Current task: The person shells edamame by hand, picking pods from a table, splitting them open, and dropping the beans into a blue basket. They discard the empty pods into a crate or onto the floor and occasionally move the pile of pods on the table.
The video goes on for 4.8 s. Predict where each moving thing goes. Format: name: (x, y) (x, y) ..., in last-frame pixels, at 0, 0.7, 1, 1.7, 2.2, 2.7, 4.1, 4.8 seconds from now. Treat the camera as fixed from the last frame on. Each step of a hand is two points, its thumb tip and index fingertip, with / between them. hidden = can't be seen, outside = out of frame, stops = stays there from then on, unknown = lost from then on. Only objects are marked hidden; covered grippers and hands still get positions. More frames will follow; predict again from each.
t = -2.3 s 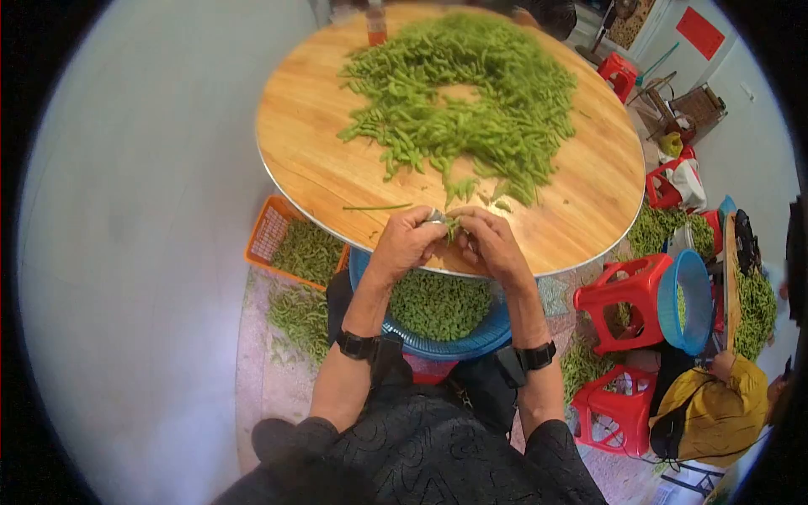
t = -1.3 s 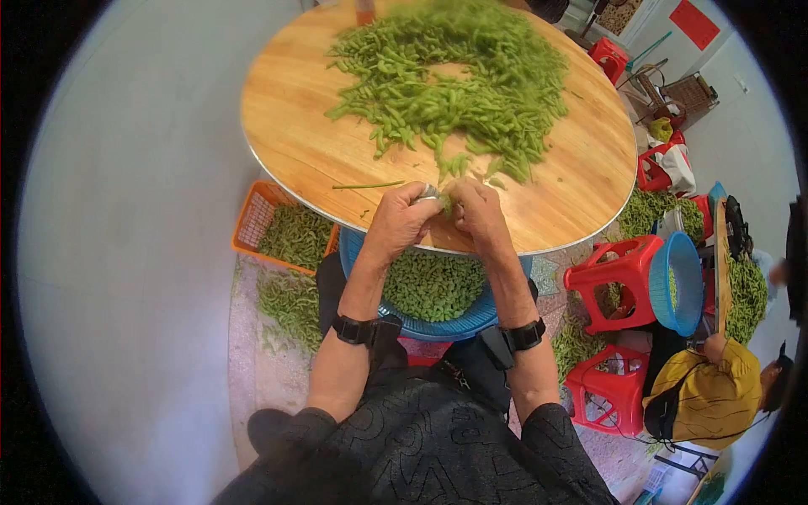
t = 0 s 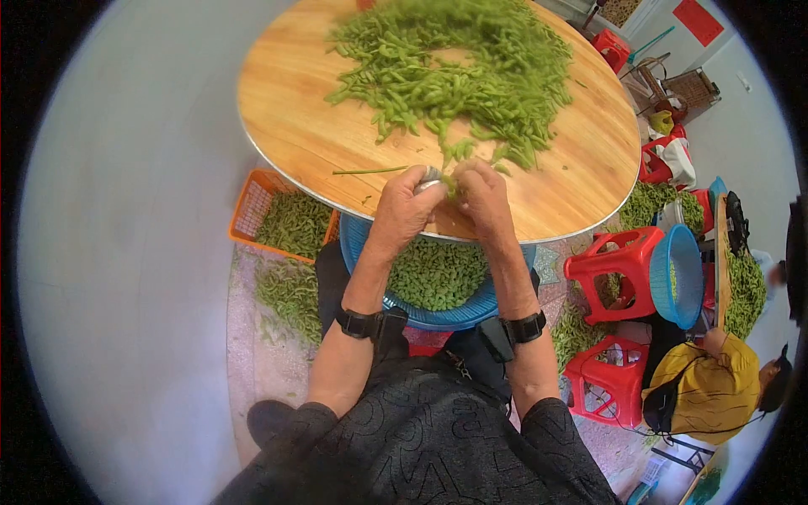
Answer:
thin green stem: (369, 170) (369, 170) (369, 170) (329, 160) (316, 159) stops
green edamame pod: (449, 186) (450, 183) (405, 182) hidden hidden hidden hidden hidden
green edamame pod: hidden hidden hidden (447, 160) (446, 150) (438, 164) (430, 170) (430, 172)
left hand: (446, 185)/(440, 194) (444, 191)/(451, 182) (400, 176)/(406, 166) (298, 168)/(289, 166) (348, 172)/(347, 167) (425, 170)/(427, 181) stops
right hand: (464, 175)/(454, 173) (462, 185)/(457, 162) (469, 184)/(457, 164) (454, 284)/(453, 270) (451, 159)/(460, 158) (451, 172)/(453, 161) (442, 186)/(444, 173) (442, 184)/(439, 165)

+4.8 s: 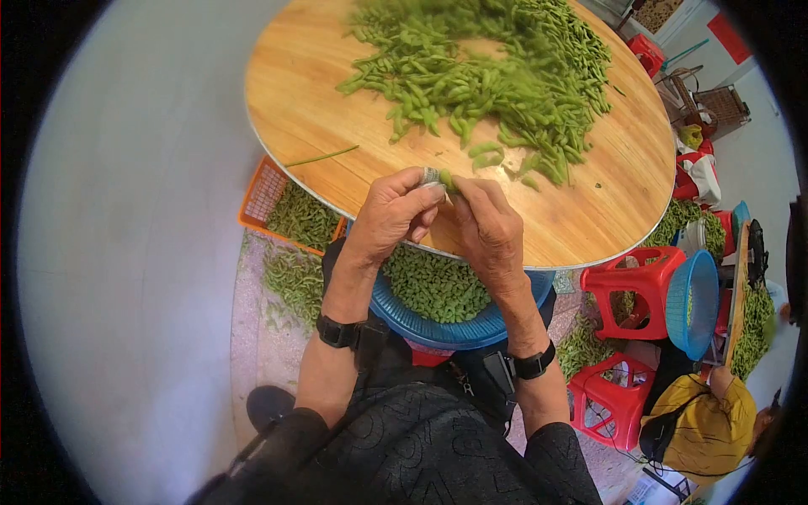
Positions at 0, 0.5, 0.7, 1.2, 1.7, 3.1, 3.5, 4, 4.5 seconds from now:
green edamame pod: (448, 182) (452, 184) (452, 185) (455, 186) (457, 194) (453, 184) (456, 193) (356, 169) (272, 169)
left hand: (438, 187)/(443, 194) (442, 188)/(444, 197) (446, 189)/(446, 198) (446, 197)/(437, 205) (452, 205)/(442, 213) (444, 186)/(445, 199) (449, 192)/(445, 204) (349, 175)/(355, 179) (257, 175)/(262, 175)
right hand: (460, 200)/(459, 179) (459, 199)/(454, 188) (461, 198)/(456, 192) (465, 200)/(463, 180) (472, 204)/(461, 196) (463, 187)/(458, 175) (468, 190)/(461, 186) (498, 251)/(483, 237) (488, 272)/(488, 266)

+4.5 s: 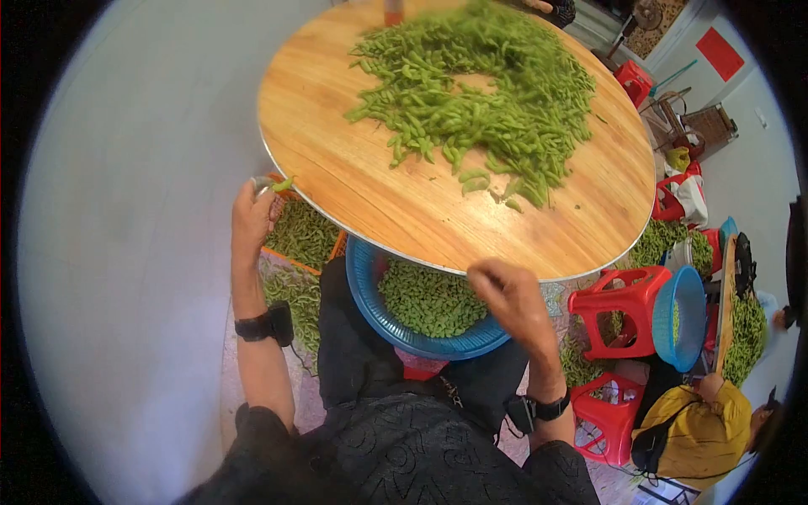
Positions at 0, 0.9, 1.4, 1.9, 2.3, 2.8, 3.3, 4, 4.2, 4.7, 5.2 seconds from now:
green edamame pod: (456, 162) (449, 175) (413, 190) (414, 189) (413, 189) (412, 188) (414, 193) (415, 192) (417, 191) (424, 201) (418, 200)
left hand: (271, 188)/(274, 188) (251, 187)/(255, 182) (407, 200)/(412, 199) (406, 194)/(411, 194) (406, 194)/(410, 196) (405, 194)/(410, 196) (404, 195)/(408, 199) (409, 194)/(410, 200) (412, 198)/(412, 206) (418, 206)/(418, 211) (415, 198)/(415, 207)
right hand: (474, 280)/(474, 275) (451, 188)/(457, 180) (424, 207)/(425, 193) (424, 207)/(425, 191) (423, 207)/(425, 194) (425, 206)/(425, 191) (426, 207)/(421, 201) (423, 206)/(425, 190) (427, 204)/(423, 186) (434, 202)/(426, 197) (423, 196)/(417, 187)

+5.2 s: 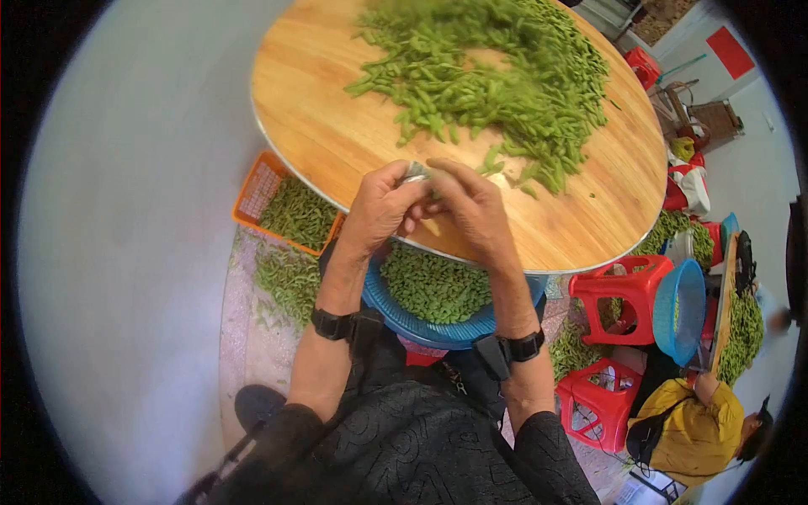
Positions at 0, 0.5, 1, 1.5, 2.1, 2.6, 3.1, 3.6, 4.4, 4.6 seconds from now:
green edamame pod: (431, 184) (434, 189) (434, 170) (431, 172) (427, 171) (304, 190) hidden hidden hidden hidden
green edamame pod: hidden hidden hidden hidden (495, 162) (495, 162) (495, 162) (486, 152) (455, 178) (453, 182)
few shelled green beans: hidden hidden hidden hidden (448, 195) (474, 254) hidden hidden hidden hidden
left hand: (428, 182)/(427, 191) (429, 181)/(429, 190) (427, 173)/(428, 181) (424, 170)/(426, 176) (417, 167)/(424, 168) (295, 197)/(298, 188) (278, 219)/(277, 218) (279, 208)/(281, 205) (446, 188)/(451, 193) (444, 188)/(448, 194)
right hand: (437, 180)/(429, 169) (439, 175)/(433, 172) (431, 179)/(440, 183) (437, 176)/(430, 191) (437, 177)/(436, 187) (488, 243)/(464, 226) (507, 233)/(496, 219) (489, 163)/(499, 165) (471, 192)/(466, 182) (470, 198)/(465, 185)

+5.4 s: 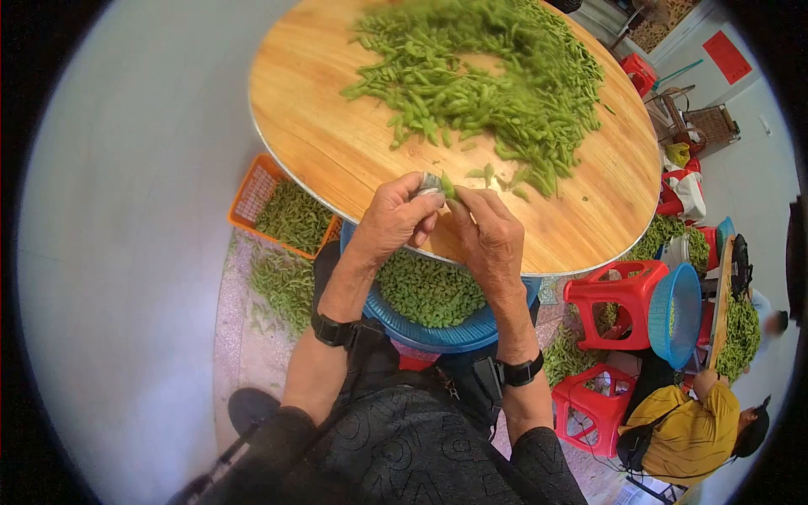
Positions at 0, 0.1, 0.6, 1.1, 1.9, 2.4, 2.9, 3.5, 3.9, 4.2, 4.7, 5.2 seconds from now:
right hand: (457, 207)/(461, 190) (458, 209)/(461, 192) (453, 205)/(453, 190) (459, 202)/(452, 203) (462, 193)/(452, 200) (457, 191)/(449, 200) (458, 191)/(449, 194) (462, 196)/(454, 211) (459, 193)/(456, 210) (463, 193)/(457, 207) (459, 196)/(459, 205) (459, 198)/(452, 210)

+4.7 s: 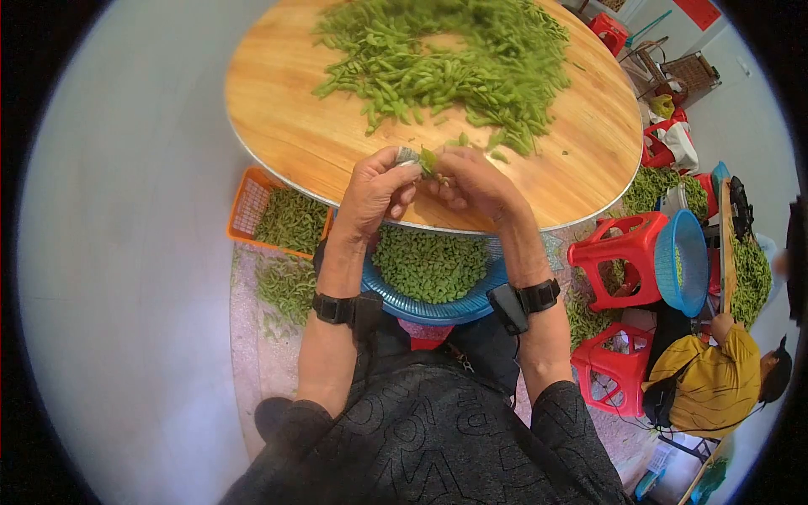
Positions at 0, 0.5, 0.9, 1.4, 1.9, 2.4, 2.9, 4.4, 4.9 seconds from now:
green edamame pod: (427, 162) (420, 158) (291, 187) hidden hidden hidden hidden hidden hidden
green edamame pod: (462, 139) (462, 139) (462, 139) (462, 139) (461, 139) (423, 173) (420, 178) (423, 190) (428, 194)
few shelled green beans: (444, 181) (444, 181) (454, 202) hidden hidden hidden hidden hidden hidden
left hand: (415, 166)/(415, 171) (406, 161)/(409, 162) (284, 196)/(288, 188) (268, 228)/(268, 226) (271, 208)/(273, 203) (411, 181)/(419, 180) (411, 183)/(417, 186) (413, 192)/(418, 193) (413, 196)/(421, 192)
right hand: (434, 165)/(436, 173) (434, 167)/(431, 179) (476, 175)/(440, 187) (475, 204)/(458, 192) (467, 145)/(474, 143) (439, 184)/(439, 183) (435, 191)/(435, 185) (438, 198)/(430, 206) (446, 196)/(440, 211)

